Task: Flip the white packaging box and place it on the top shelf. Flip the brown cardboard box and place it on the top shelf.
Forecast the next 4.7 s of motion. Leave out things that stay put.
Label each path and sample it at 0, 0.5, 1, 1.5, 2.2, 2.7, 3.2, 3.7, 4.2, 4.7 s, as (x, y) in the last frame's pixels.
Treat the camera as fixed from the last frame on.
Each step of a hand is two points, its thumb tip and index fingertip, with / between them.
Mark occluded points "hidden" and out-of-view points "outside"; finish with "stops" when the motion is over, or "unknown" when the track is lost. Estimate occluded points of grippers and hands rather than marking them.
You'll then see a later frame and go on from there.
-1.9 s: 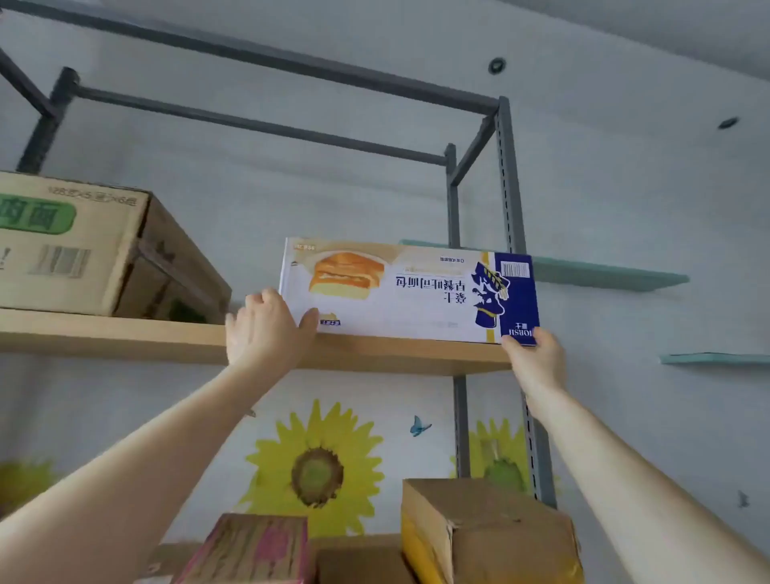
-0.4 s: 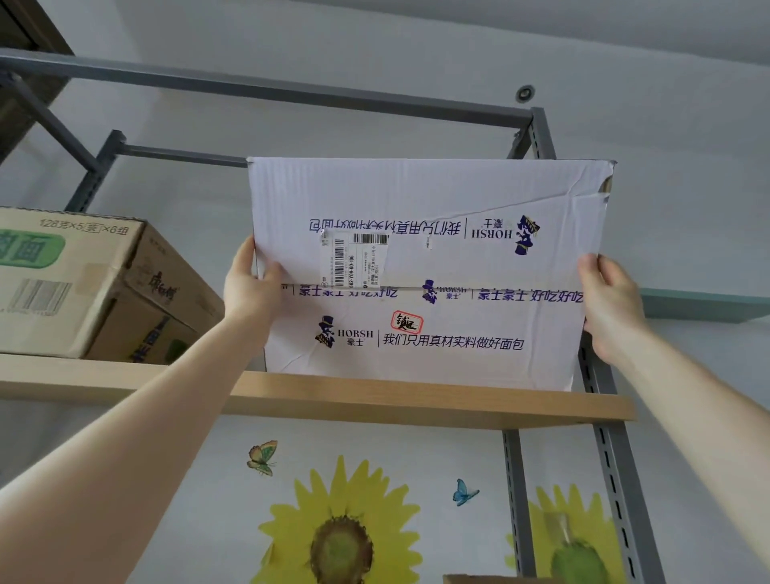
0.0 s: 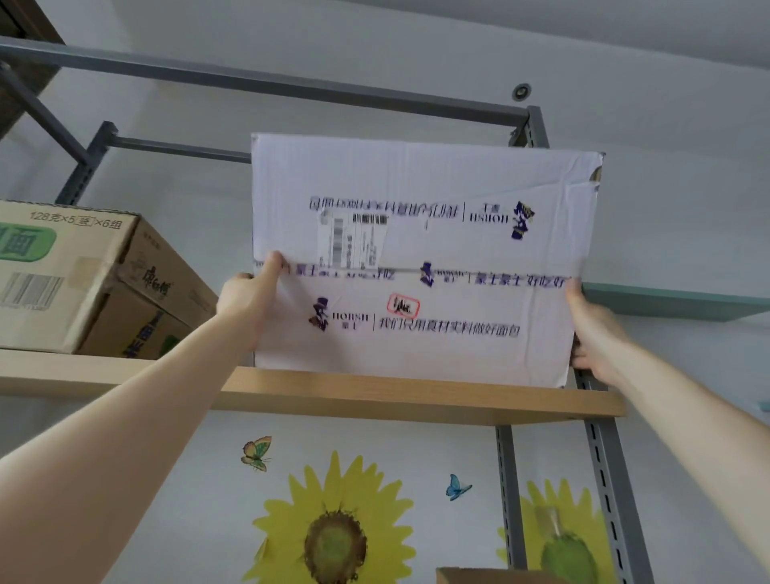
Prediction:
white and blue bread box: (421, 260) (403, 209) (402, 309) (415, 319) (440, 329) outside stops
large brown noodle carton: (94, 283) (94, 283) (94, 283) (94, 283) (94, 283) (94, 283) outside outside outside outside
left hand: (278, 253)/(274, 289) (239, 235)/(238, 245) (256, 240)/(248, 247) (296, 303)/(269, 280) (333, 347)/(292, 322) (104, 327)/(97, 283) outside outside outside unknown
right hand: (564, 279)/(553, 305) (562, 271)/(553, 270) (567, 264)/(556, 277) (544, 317)/(561, 287) (569, 351)/(583, 330) (156, 330)/(174, 302) (75, 300)/(139, 281) (51, 284)/(113, 274) outside unknown

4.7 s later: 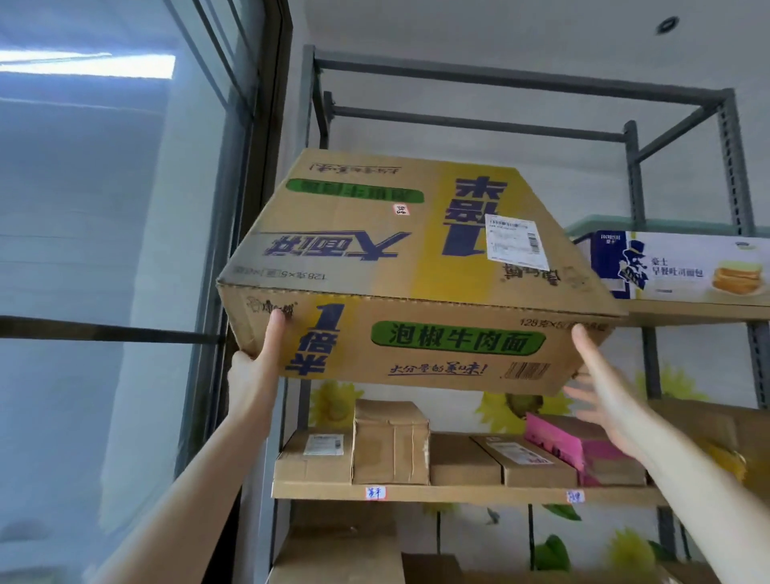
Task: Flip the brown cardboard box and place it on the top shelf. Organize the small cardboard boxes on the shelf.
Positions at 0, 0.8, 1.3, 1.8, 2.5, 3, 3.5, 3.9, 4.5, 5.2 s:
large brown noodle carton: (415, 277) (417, 293) (425, 236) (432, 241) (423, 246) (413, 251) (404, 285) stops
left hand: (278, 312)/(267, 332) (270, 372)/(242, 357) (295, 266)/(258, 245) (315, 259)/(306, 255) (299, 265)/(287, 262) (302, 284)/(296, 280) (294, 442)/(266, 455) (289, 461)/(275, 468) (278, 486)/(265, 472) (297, 447)/(285, 436)
right hand: (570, 325)/(564, 342) (583, 394)/(592, 382) (526, 290)/(554, 260) (524, 276)/(538, 263) (514, 278)/(524, 265) (493, 290)/(507, 272) (359, 468)/(352, 466) (346, 473)/(342, 488) (336, 493)/(338, 479) (355, 462)/(359, 473)

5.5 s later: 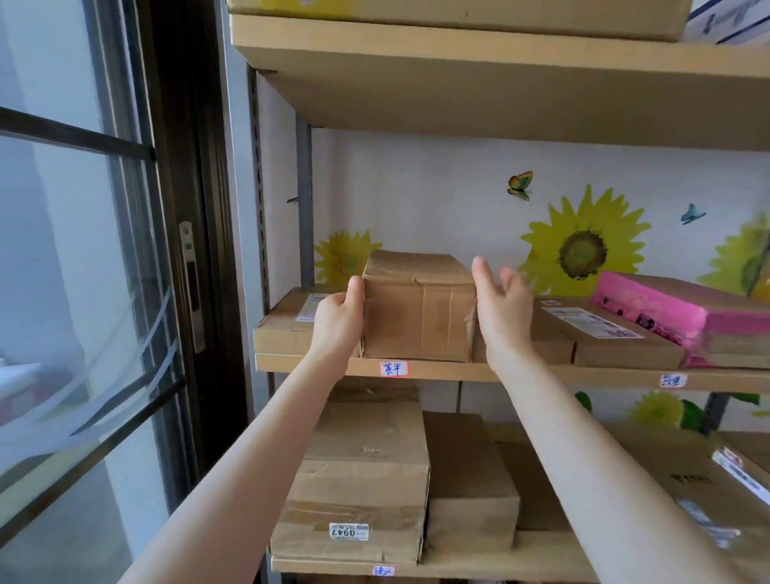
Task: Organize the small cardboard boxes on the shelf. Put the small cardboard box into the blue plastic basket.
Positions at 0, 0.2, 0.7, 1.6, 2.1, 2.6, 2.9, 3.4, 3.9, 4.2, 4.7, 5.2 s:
taped cube-like cardboard box: (417, 306) (427, 292) (434, 293) (429, 288) (421, 305) (413, 306) stops
small flat cardboard box with stamped label: (550, 336) (550, 336) (550, 336) (550, 336) (550, 336) (550, 336) (550, 336) (599, 323) (597, 323) (662, 348) hidden hidden
left hand: (355, 274)/(368, 309) (360, 260)/(387, 274) (406, 260)/(396, 239) (376, 250)/(371, 254) (395, 284)/(371, 260) (392, 315)/(389, 297) (463, 359)/(465, 362) (559, 365)/(556, 368) (553, 361)/(528, 343) (606, 385)/(583, 355) outside unknown
right hand: (477, 259)/(482, 268) (478, 252)/(474, 275) (508, 249)/(456, 267) (495, 289)/(475, 283) (478, 306)/(454, 299) (544, 306)/(530, 295) (515, 369)/(519, 329) (603, 357)/(621, 345) (644, 358)/(658, 327) (732, 393)/(737, 381) unknown

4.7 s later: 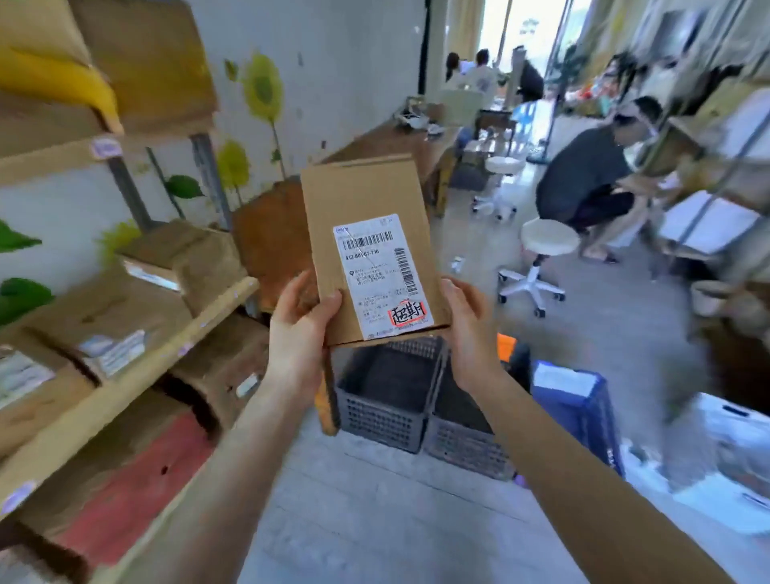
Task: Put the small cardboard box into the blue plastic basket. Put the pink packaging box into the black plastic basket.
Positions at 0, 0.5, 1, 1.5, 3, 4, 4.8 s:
small flat cardboard box with stamped label: (374, 250) (630, 297) (602, 380) (551, 409) hidden hidden hidden
small flat cardboard box with blue-lettered sticker: outside outside outside outside outside outside (295, 257)
left hand: (336, 294)/(324, 269) (593, 320)/(587, 315) (578, 392)/(581, 396) (539, 426)/(534, 429) (113, 437)/(140, 436) outside (286, 322)/(280, 305)
right hand: (438, 283)/(431, 282) (658, 332)/(655, 323) (624, 407)/(619, 397) (560, 423)/(558, 427) (187, 345)/(187, 349) outside (360, 293)/(351, 285)

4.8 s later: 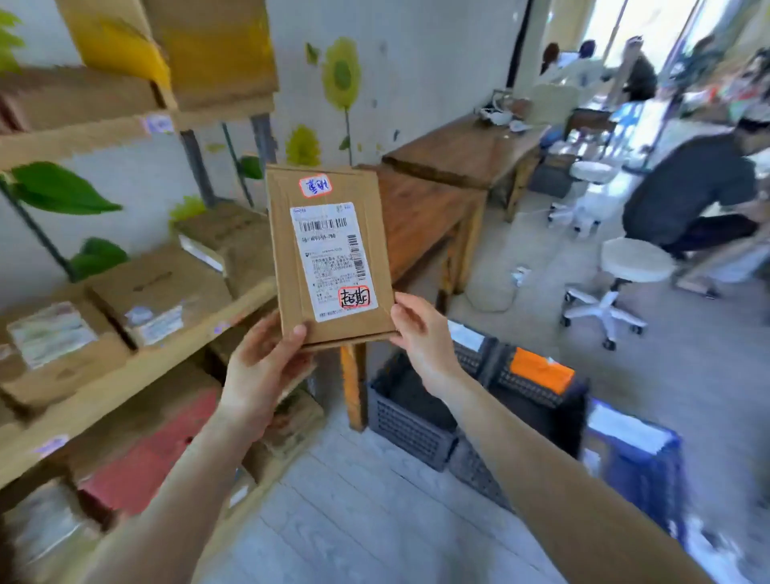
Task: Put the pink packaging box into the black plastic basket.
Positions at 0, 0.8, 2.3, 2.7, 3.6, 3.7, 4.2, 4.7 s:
small flat cardboard box with blue-lettered sticker: (333, 256) (669, 399) (604, 459) stops
left hand: (304, 330)/(302, 309) (633, 418)/(634, 426) (568, 361)/(579, 369) (476, 287)/(490, 299) outside outside outside outside
right hand: (394, 307)/(387, 296) (695, 447)/(694, 440) (593, 359)/(589, 357) (523, 268)/(510, 267) outside outside outside outside

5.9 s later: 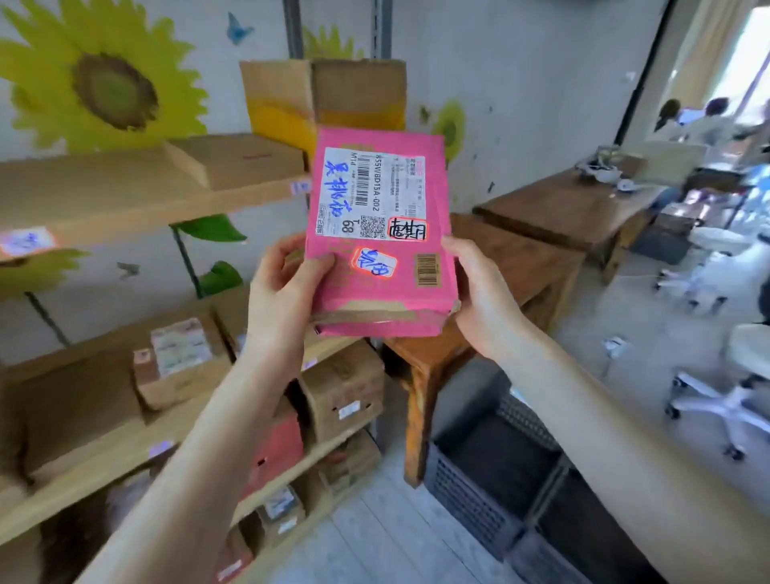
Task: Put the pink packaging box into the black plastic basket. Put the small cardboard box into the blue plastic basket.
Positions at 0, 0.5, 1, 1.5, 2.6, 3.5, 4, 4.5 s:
pink packaging box: (381, 231) (670, 384) (640, 498) (589, 503) hidden hidden hidden hidden
small flat cardboard box with black-lettered sticker: (235, 160) (235, 160) (235, 160) (235, 160) (235, 160) (242, 162) (198, 121) (246, 181)
left hand: (326, 254)/(319, 240) (656, 374)/(643, 352) (619, 484)/(617, 491) (576, 513)/(575, 519) (466, 312)/(472, 315) (173, 225)/(185, 228) (204, 183)/(193, 176) (227, 271)/(209, 234)
right hand: (433, 241)/(410, 241) (709, 391)/(695, 391) (667, 508)/(657, 505) (608, 516)/(601, 513) (500, 296)/(491, 293) (205, 205)/(177, 161) (262, 109)/(272, 99) (326, 238)/(320, 206)

